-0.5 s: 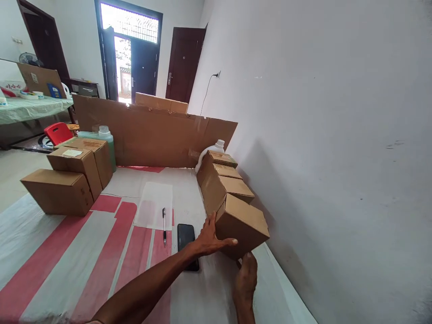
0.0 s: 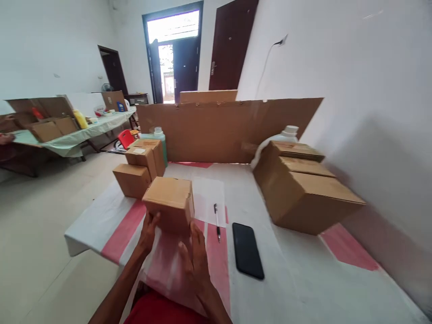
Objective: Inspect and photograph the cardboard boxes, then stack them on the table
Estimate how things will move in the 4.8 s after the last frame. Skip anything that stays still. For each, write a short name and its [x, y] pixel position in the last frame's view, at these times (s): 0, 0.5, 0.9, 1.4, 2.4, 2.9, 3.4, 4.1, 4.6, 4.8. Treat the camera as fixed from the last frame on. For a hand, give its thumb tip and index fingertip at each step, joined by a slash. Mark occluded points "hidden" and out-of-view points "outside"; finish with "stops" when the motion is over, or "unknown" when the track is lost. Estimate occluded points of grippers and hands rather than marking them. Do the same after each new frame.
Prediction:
torn cardboard box with white label: [169, 204] [149, 199] [171, 192] [171, 204] [183, 243] [195, 244] [189, 234] [177, 236] [167, 235] [168, 238]
pen: [217, 222] [217, 222] [217, 222] [217, 222] [217, 222] [217, 222] [215, 219] [251, 248] [236, 245] [238, 243]
left hand: [157, 210]/[154, 199] [142, 206]/[151, 203] [176, 232]/[166, 208] [187, 236]/[178, 203] [193, 225]/[191, 217] [193, 226]/[190, 216] [189, 218]/[193, 214] [187, 216]/[194, 214] [186, 216]/[192, 217] [186, 215]/[192, 217]
right hand: [183, 244]/[190, 224] [172, 245]/[177, 222] [200, 209]/[199, 200] unknown

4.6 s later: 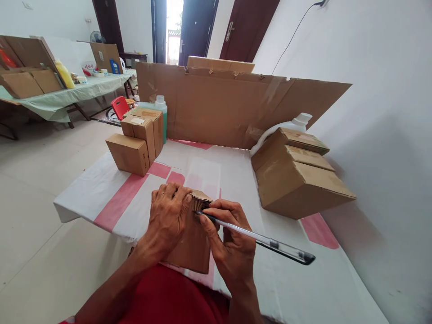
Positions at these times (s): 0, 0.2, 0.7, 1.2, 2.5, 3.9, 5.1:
torn cardboard box with white label: [190, 234] [190, 234] [189, 232] [189, 231] [189, 199] [184, 209] [169, 210]
pen: [257, 237] [262, 236] [212, 198] [210, 215] stops
black smartphone: [240, 229] [240, 229] [240, 229] [239, 224] [240, 293] [254, 237] [256, 235]
left hand: [188, 196]/[193, 197] [188, 195]/[193, 197] [188, 197]/[193, 195] [188, 198]/[192, 194] [185, 202]/[193, 200] [188, 176]/[192, 177] [127, 224]/[135, 212]
right hand: [205, 217]/[202, 214] [210, 221]/[207, 222] [214, 214]/[213, 218] [225, 224]/[235, 223] [234, 242]/[193, 245] [259, 222]/[249, 227] [184, 216]/[197, 197]

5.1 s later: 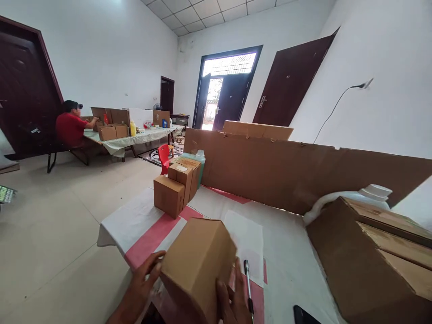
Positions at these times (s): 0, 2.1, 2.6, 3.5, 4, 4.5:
torn cardboard box with white label: [199, 265] [155, 202] stops
cardboard box with torn corner: [391, 293] [338, 249] [219, 222] [258, 255] [259, 288] [260, 295]
pen: [249, 288] [249, 288] [249, 288] [249, 288] [251, 295] [254, 302]
left hand: [161, 264]/[167, 253] [275, 243]/[264, 230] [195, 213]/[202, 215] [229, 251]/[224, 221] [219, 244]/[222, 232] [220, 256]/[222, 243]
right hand: [219, 279]/[234, 261] [328, 283]/[322, 269] [206, 269]/[214, 248] [264, 254]/[254, 261] outside [252, 301]/[266, 316]

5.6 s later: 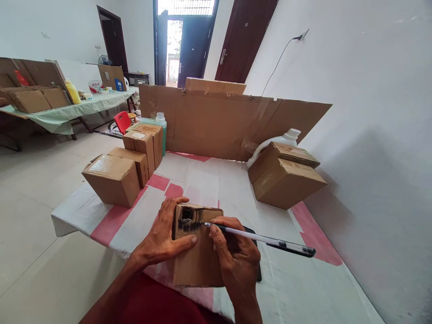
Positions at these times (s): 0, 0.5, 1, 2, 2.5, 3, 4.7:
cardboard box with torn corner: [198, 246] [194, 249] [192, 246] [192, 250] [214, 236] hidden [190, 223]
pen: [257, 238] [295, 235] [221, 219] [224, 225] [226, 233] stops
black smartphone: [256, 257] [256, 257] [256, 257] [245, 274] [188, 259] [192, 262] [264, 252]
left hand: [193, 237]/[189, 202] [190, 234]/[184, 202] [191, 227]/[182, 198] [186, 239]/[183, 207] [186, 243]/[185, 211] unknown
right hand: [213, 225]/[211, 224] [256, 214]/[245, 216] [225, 233]/[230, 233] [269, 268]/[222, 263] [205, 244]/[166, 259] [210, 248]/[174, 241] [195, 246]/[202, 226]

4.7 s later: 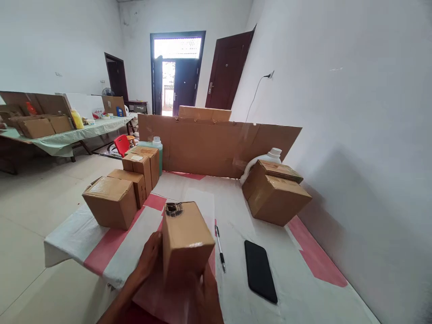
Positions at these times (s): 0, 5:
cardboard box with torn corner: [187, 243] [98, 223]
long cardboard box with torn corner: [279, 200] [179, 301]
left hand: [162, 237]/[167, 238] [191, 244]/[181, 242]
right hand: [192, 267]/[199, 246] [185, 265]/[198, 237]

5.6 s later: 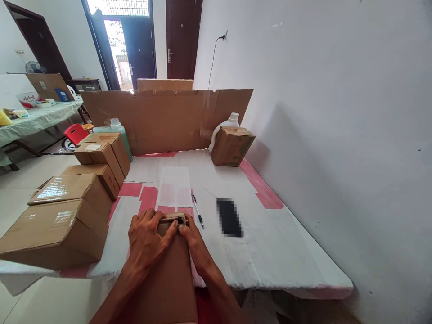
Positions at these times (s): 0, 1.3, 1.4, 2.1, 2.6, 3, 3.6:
long cardboard box with torn corner: [169, 273] [164, 272] [164, 271] [164, 267] [165, 266] [165, 267] [156, 284]
pen: [197, 210] [194, 212] [192, 211] [208, 215] [205, 218] stops
black smartphone: [229, 217] [229, 217] [229, 217] [229, 217] [228, 215] [221, 224] [174, 243]
left hand: [174, 220]/[167, 221] [181, 237]/[166, 220] [180, 236]/[166, 220] [178, 230]/[165, 217] [177, 230]/[164, 218] [178, 232]/[164, 218] [159, 235]/[163, 225]
right hand: [180, 223]/[174, 215] [179, 214]/[180, 218] [178, 216]/[181, 220] [207, 227]/[207, 227] [222, 221]/[235, 219] [222, 228]/[217, 220] [188, 232]/[166, 237]

